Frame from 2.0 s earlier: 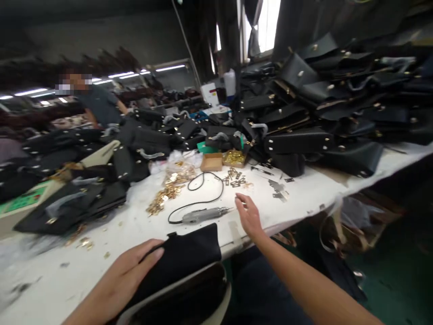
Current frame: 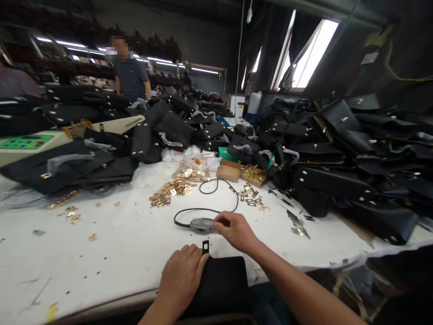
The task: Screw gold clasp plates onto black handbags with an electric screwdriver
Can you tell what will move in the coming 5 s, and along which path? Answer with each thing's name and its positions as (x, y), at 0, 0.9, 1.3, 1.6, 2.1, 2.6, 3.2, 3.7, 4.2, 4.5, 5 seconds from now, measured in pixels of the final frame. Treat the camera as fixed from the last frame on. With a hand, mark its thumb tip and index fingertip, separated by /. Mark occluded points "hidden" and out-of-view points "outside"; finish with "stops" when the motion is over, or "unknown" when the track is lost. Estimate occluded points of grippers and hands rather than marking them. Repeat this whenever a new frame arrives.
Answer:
black handbag with cream lining: (215, 291) (216, 275) (213, 286) (219, 299) (217, 311) (216, 310) (213, 314) (215, 311) (217, 308) (216, 306) (215, 305)
gold clasp plate: hidden (194, 184) (200, 200) (205, 219) (216, 244) (210, 246) (209, 248) (212, 246) (212, 242) (212, 242) (209, 240)
left hand: (205, 255)/(202, 263) (204, 256)/(201, 266) (205, 254)/(203, 260) (207, 259)/(205, 265) (211, 256)/(212, 262) (210, 252)/(213, 245) (210, 253)/(213, 248) (210, 250)/(216, 241) (212, 246)/(218, 243) (211, 245)/(215, 247) (212, 243)/(213, 250)
right hand: (214, 225)/(212, 228) (194, 189)/(193, 189) (202, 200)/(198, 201) (210, 218)/(206, 218) (219, 245)/(216, 236) (213, 242)/(205, 239) (211, 247)/(204, 245) (214, 246)/(209, 243) (216, 243)/(210, 243) stops

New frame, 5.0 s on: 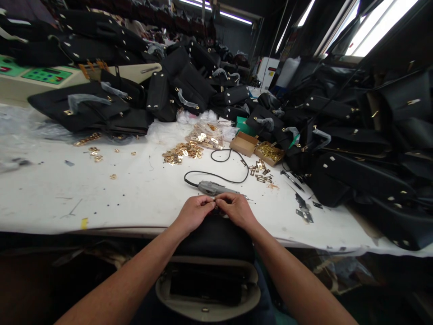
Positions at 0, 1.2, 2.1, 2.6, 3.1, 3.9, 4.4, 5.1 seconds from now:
black handbag with cream lining: (212, 250) (213, 251) (212, 250) (213, 251) (213, 251) (213, 253) (215, 306) (213, 267)
gold clasp plate: (214, 200) (217, 204) (218, 204) (218, 204) (218, 204) (219, 205) (219, 237) (213, 217)
left hand: (217, 203)/(217, 209) (216, 213)/(219, 207) (216, 212)/(219, 207) (217, 212)/(219, 207) (218, 212)/(221, 207) (222, 209)/(221, 212) (217, 251)/(219, 244) (211, 232)/(214, 228)
right hand: (219, 202)/(214, 202) (219, 212)/(215, 202) (221, 212)/(216, 202) (222, 211)/(217, 202) (223, 212)/(217, 202) (221, 204)/(219, 205) (221, 235)/(220, 235) (216, 213)/(214, 213)

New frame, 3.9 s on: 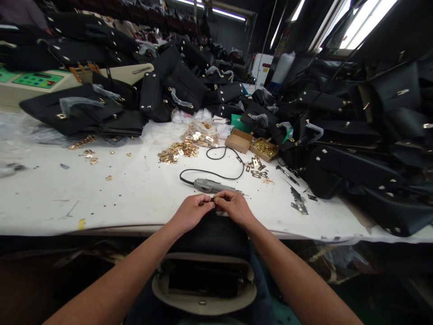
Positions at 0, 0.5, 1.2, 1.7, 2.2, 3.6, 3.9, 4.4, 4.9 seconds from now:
black handbag with cream lining: (208, 246) (211, 296) (209, 260) (208, 262) (208, 261) (221, 241) (221, 241) (209, 258) (209, 261)
gold clasp plate: (213, 200) (214, 231) (209, 213) (209, 212) (209, 213) (208, 210) (208, 210) (208, 212) (209, 215)
small metal backing plate: hidden hidden hidden hidden hidden (256, 169) (262, 169) (243, 174) (209, 211)
left hand: (216, 204)/(216, 207) (212, 245)/(214, 238) (206, 227)/(210, 224) (207, 225)/(208, 224) (207, 226)/(207, 225) (203, 224)/(210, 219) (204, 224)/(210, 219) stops
right hand: (215, 199)/(214, 201) (216, 229)/(215, 229) (212, 209)/(209, 208) (213, 215)/(210, 210) (212, 215)/(208, 210) (254, 175)/(252, 173) (264, 173)/(262, 173) (242, 179)/(241, 174) (210, 208)/(208, 207)

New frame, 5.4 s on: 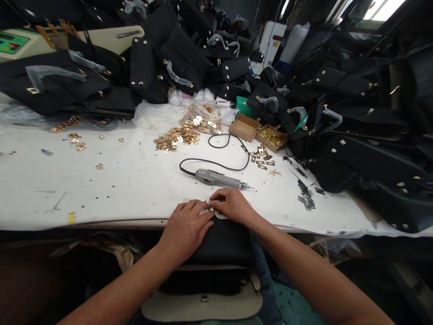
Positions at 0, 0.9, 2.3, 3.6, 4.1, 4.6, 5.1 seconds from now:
black handbag with cream lining: (213, 257) (215, 256) (223, 235) (218, 247) (213, 258) stops
gray electric screwdriver: (220, 180) (220, 180) (274, 154) (285, 166) (234, 180) (234, 180) (238, 182)
right hand: (211, 204)/(209, 204) (216, 202)/(212, 204) (274, 157)/(270, 154) (271, 158)/(269, 167) (219, 175)/(222, 186) (218, 177)/(220, 187) (222, 177)/(223, 188)

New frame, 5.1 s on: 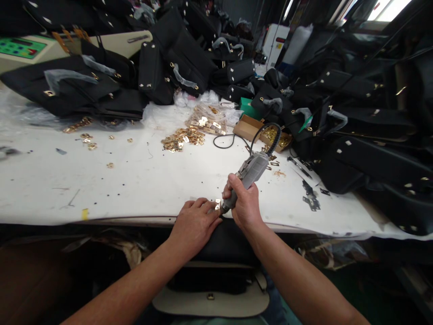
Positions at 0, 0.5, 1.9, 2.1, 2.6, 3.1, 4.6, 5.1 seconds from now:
black handbag with cream lining: (220, 255) (220, 254) (219, 255) (220, 255) (221, 253) (226, 242) (218, 254) (218, 254)
gray electric screwdriver: (245, 181) (247, 180) (237, 170) (232, 171) (222, 171) (282, 156) (252, 184) (251, 184)
right hand: (230, 175)/(230, 186) (231, 175)/(231, 189) (221, 168)/(223, 182) (214, 172)/(219, 184) (204, 176)/(212, 184) (269, 149)/(265, 161) (249, 169)/(246, 180) (248, 170)/(244, 181)

